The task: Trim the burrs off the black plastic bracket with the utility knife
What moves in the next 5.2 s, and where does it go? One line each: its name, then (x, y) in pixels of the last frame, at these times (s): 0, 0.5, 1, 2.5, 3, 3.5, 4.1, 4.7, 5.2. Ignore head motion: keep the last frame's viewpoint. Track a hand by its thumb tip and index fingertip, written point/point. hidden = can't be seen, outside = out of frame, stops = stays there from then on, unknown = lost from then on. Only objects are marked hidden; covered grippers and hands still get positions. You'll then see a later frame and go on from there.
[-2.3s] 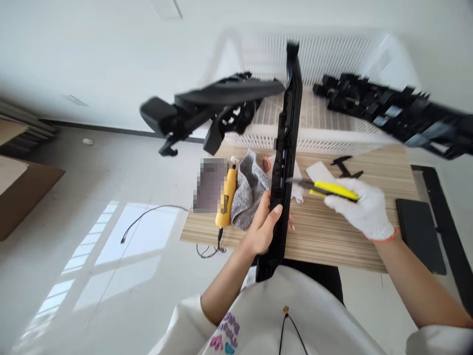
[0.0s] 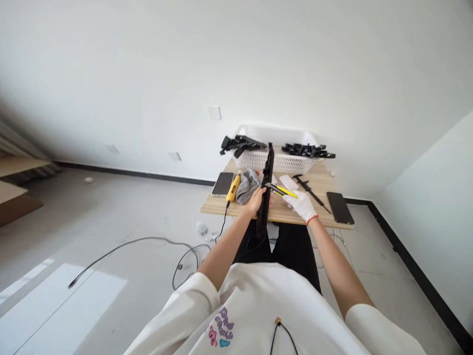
yellow utility knife: (282, 190) (287, 183) (283, 186) (291, 186) (284, 187) (289, 184) (290, 184) (296, 184) (291, 185)
right hand: (285, 192)/(287, 191) (285, 189)/(286, 192) (286, 187)/(288, 191) (288, 187)/(290, 190) (287, 188)/(288, 190) (288, 186)/(291, 189) (289, 189)/(293, 189) (292, 190)/(298, 188) (289, 191)/(293, 191)

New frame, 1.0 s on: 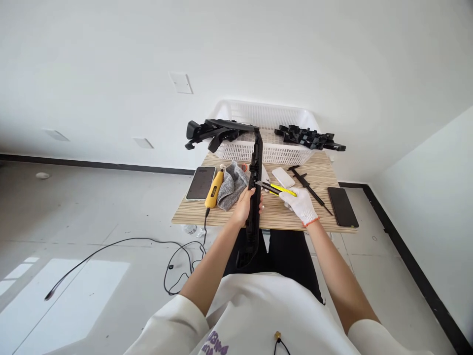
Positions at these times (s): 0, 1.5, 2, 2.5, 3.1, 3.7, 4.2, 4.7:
long black plastic bracket: (255, 187) (256, 186) (254, 193) (255, 193) (254, 189) (260, 185) (259, 190) (266, 202)
yellow utility knife: (278, 188) (287, 187) (279, 188) (285, 186) (286, 184) (293, 183) (288, 186) (269, 184)
left hand: (258, 189)/(256, 192) (259, 196)/(256, 195) (259, 197)/(255, 195) (260, 198)/(256, 194) (260, 195)/(257, 196) (262, 198)/(260, 199) (258, 197)/(260, 196) (267, 200)/(269, 200)
right hand: (281, 191)/(283, 193) (284, 190)/(286, 191) (282, 192)/(284, 192) (284, 190)/(287, 191) (284, 191)/(290, 190) (289, 193)/(295, 189) (284, 195)/(290, 192) (263, 198)/(266, 193)

